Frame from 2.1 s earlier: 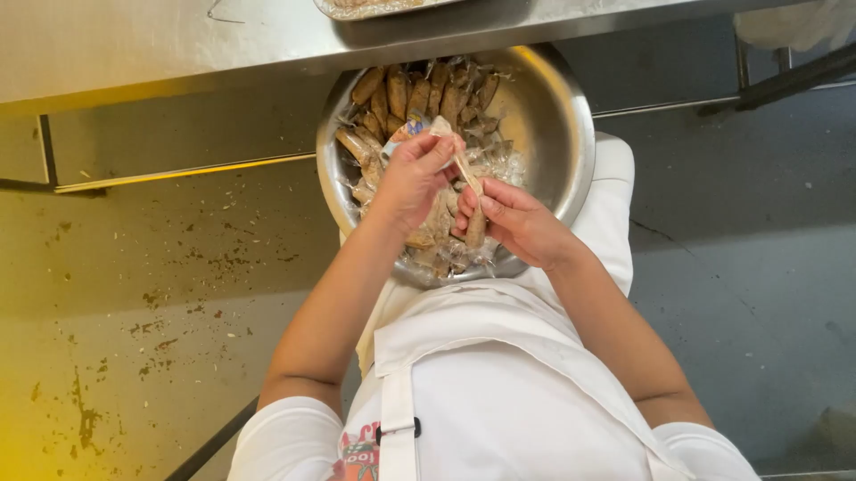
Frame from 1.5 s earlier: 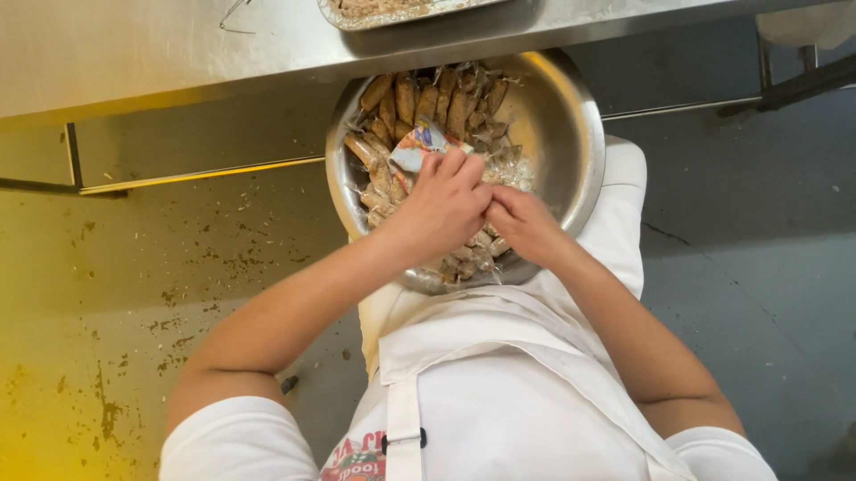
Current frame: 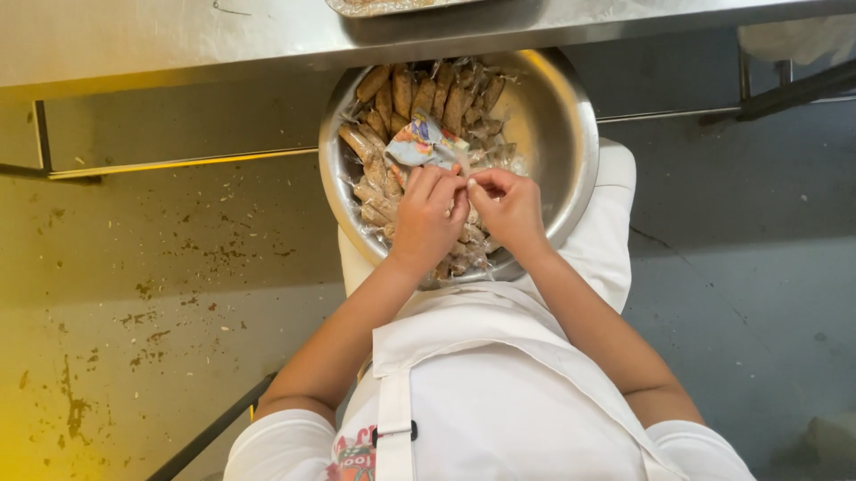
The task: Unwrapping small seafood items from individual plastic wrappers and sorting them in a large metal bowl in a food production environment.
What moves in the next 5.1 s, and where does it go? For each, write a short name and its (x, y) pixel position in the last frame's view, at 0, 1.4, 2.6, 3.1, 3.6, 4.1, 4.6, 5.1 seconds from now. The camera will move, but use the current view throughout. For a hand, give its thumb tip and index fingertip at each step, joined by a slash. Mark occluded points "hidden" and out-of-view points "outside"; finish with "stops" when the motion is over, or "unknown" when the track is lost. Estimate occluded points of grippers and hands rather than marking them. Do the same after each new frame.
pale blue and orange patterned cloth: (419, 143) (467, 186) (433, 131) (419, 125) stops
small plastic-wrapped beige food roll: hidden hidden hidden hidden (485, 216) (487, 213) (482, 198) (462, 179)
left hand: (460, 187)/(465, 184) (478, 176)/(476, 183) (427, 176)/(434, 162) (473, 178)/(480, 174) (473, 168)/(481, 180) (445, 167)/(480, 155) (472, 156)/(484, 168) (463, 151)/(478, 175)
right hand: (467, 189)/(465, 181) (475, 194)/(473, 199) (610, 277)/(588, 225) (486, 223)/(475, 239) (477, 188)/(467, 191) (485, 191)/(478, 210) (475, 199)/(465, 199) (468, 186)/(446, 165)

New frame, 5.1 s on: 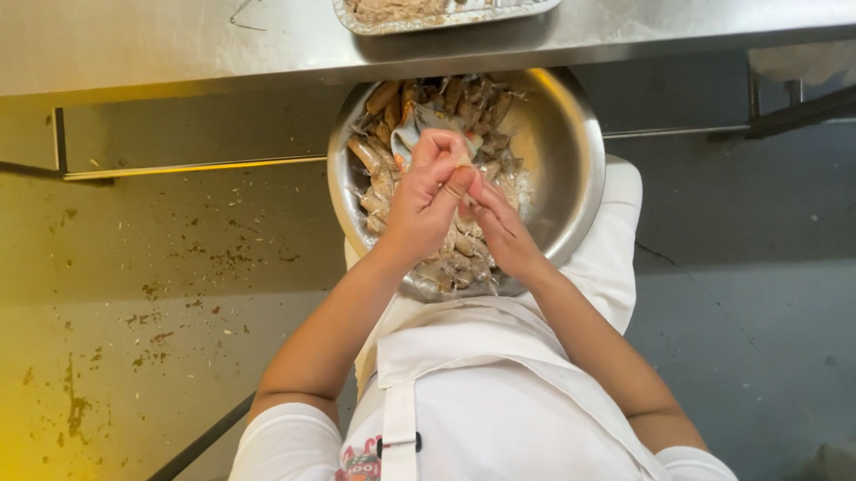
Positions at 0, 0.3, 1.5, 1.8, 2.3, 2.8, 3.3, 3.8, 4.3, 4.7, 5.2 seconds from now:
pale blue and orange patterned cloth: (417, 128) (417, 128) (417, 128) (417, 128) (417, 128) (417, 128) (417, 128) (417, 128) (417, 128) (417, 128) (480, 192)
small plastic-wrapped beige food roll: (471, 194) (485, 197) (490, 180) (491, 181) (555, 197) (483, 205) (471, 203) (474, 210) (474, 233) (496, 226) (483, 190)
left hand: (473, 167)/(487, 191) (344, 53)/(338, 44) outside (484, 171)/(495, 147) (392, 25)/(393, 11) (472, 202)/(486, 212) (466, 182)/(459, 147) (477, 211)/(478, 202) (470, 234)/(475, 224) (487, 196)/(490, 192) (494, 169)/(490, 163)
right hand: (476, 200)/(456, 179) (488, 198)/(475, 211) (484, 174)/(472, 183) (486, 171)/(472, 166) (560, 173)/(550, 187) (466, 189)/(467, 188) (481, 197)/(479, 186) (480, 200)/(477, 187) (476, 225)/(479, 214) (491, 207)/(482, 205) (497, 175)/(487, 175)

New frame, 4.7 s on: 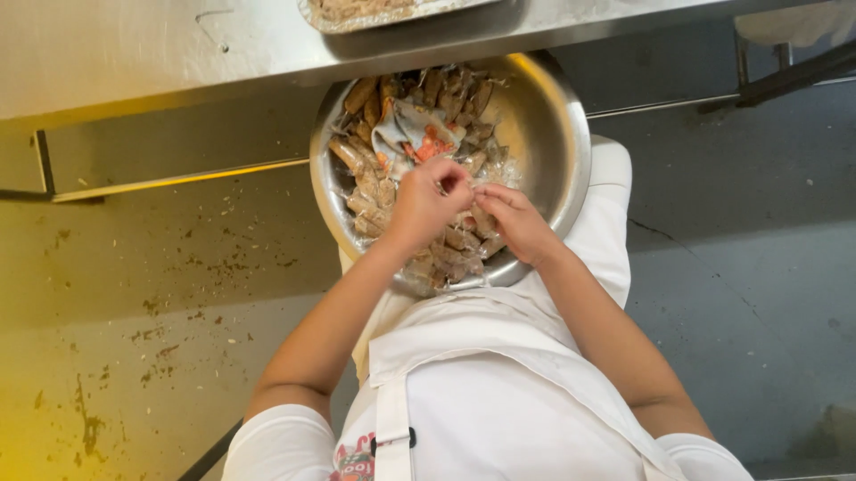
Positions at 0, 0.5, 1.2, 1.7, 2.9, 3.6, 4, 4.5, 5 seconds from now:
pale blue and orange patterned cloth: (415, 134) (457, 186) (424, 146) stops
small plastic-wrapped beige food roll: (481, 218) (466, 182) hidden hidden hidden hidden hidden hidden hidden
small plastic-wrapped beige food roll: hidden hidden hidden (483, 212) (473, 191) (590, 188) (467, 176) (447, 179) (454, 195)
left hand: (470, 188)/(473, 184) (475, 161)/(470, 155) (430, 196)/(437, 172) (478, 194)/(477, 186) (466, 189)/(475, 170) (347, 7)/(363, 17) (437, 167)/(413, 110) (433, 148)/(445, 163) (448, 190)/(443, 172)
right hand: (476, 199)/(467, 198) (479, 166)/(469, 167) (476, 199)/(493, 200) (485, 195)/(502, 180) (469, 196)/(471, 210) (591, 148)/(571, 165) (457, 166)/(460, 173) (463, 152)/(455, 162) (463, 191)/(461, 184)

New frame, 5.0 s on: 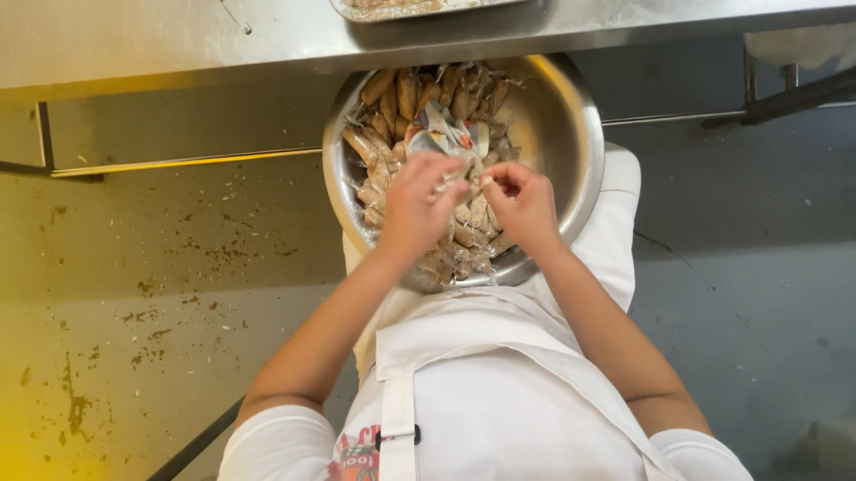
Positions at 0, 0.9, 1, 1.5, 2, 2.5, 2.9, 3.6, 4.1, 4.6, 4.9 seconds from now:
pale blue and orange patterned cloth: (444, 136) (444, 136) (444, 136) (444, 136) (444, 136) (498, 166) (453, 117) (397, 89) stops
small plastic-wrapped beige food roll: (473, 187) (468, 203) (470, 191) (485, 203) (498, 200) (510, 154) (477, 89) hidden hidden hidden hidden
small plastic-wrapped beige food roll: hidden hidden hidden hidden hidden hidden hidden (511, 182) (487, 217) (472, 210) (482, 199)
left hand: (469, 182)/(466, 163) (447, 193)/(450, 186) (461, 197)/(461, 187) (475, 198)/(478, 197) (492, 175)/(492, 175) (507, 178)/(505, 149) (450, 100)/(452, 90) (467, 149)/(460, 146) (463, 111)/(474, 134) (452, 119)/(466, 139) (462, 149)/(487, 126)
right hand: (482, 184)/(480, 177) (486, 194)/(495, 184) (484, 195)/(494, 186) (493, 194)/(492, 170) (503, 178)/(493, 180) (501, 170)/(496, 167) (519, 129)/(507, 139) (510, 156)/(502, 173) (490, 183)/(483, 197) (476, 182)/(464, 191) (484, 172)/(477, 198)

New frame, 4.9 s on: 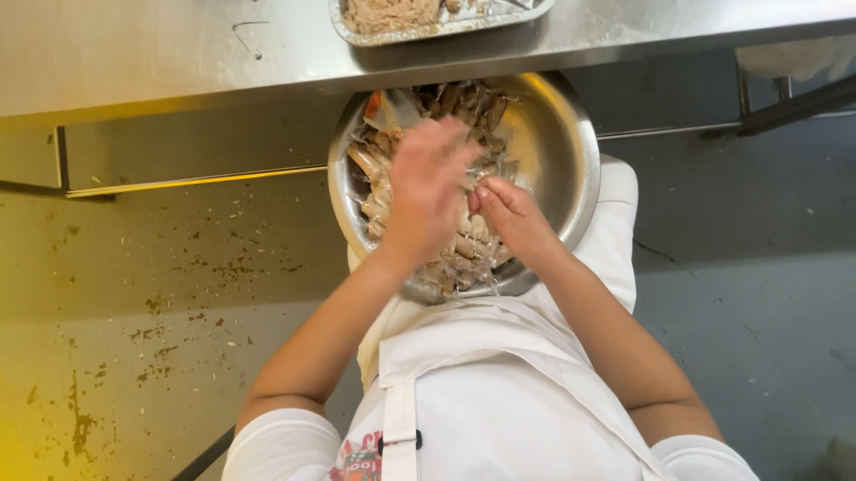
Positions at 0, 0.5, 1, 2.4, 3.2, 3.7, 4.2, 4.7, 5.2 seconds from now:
pale blue and orange patterned cloth: (391, 110) (391, 110) (391, 110) (391, 110) (477, 159) (451, 141) (447, 162) stops
small plastic-wrapped beige food roll: (479, 214) (534, 196) (528, 185) (494, 230) (506, 191) (475, 146) hidden hidden hidden
small plastic-wrapped beige food roll: hidden hidden hidden hidden hidden hidden hidden (472, 216) (490, 228)
left hand: (458, 167)/(481, 145) (493, 160)/(486, 164) (408, 140)/(403, 98) (466, 225)/(468, 216) (491, 173)/(487, 139) (461, 133)/(465, 134) (323, 0)/outside (470, 136)/(481, 135) (417, 122)/(425, 105)
right hand: (480, 188)/(475, 213) (535, 182)/(526, 191) (524, 168)/(521, 174) (473, 222)/(472, 218) (509, 165)/(502, 165) (491, 163)/(484, 168) (474, 201)/(473, 203) (478, 161)/(468, 166) (490, 199)/(478, 213)

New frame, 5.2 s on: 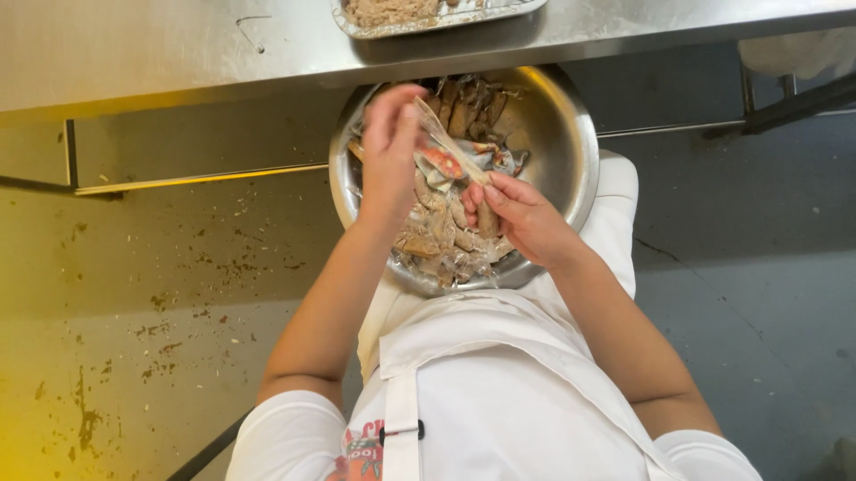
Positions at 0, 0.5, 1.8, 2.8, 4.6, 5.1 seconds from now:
small plastic-wrapped beige food roll: (488, 216) (482, 205) (463, 166) (469, 207) hidden hidden
left hand: (415, 109)/(423, 92) (480, 191)/(472, 187) (471, 162)/(464, 131) (458, 196)/(460, 192) unknown
right hand: (488, 187)/(477, 201) (483, 193)/(481, 201) (465, 168)/(467, 157) (462, 197)/(455, 188) (497, 217)/(497, 202) (499, 201)/(487, 175)

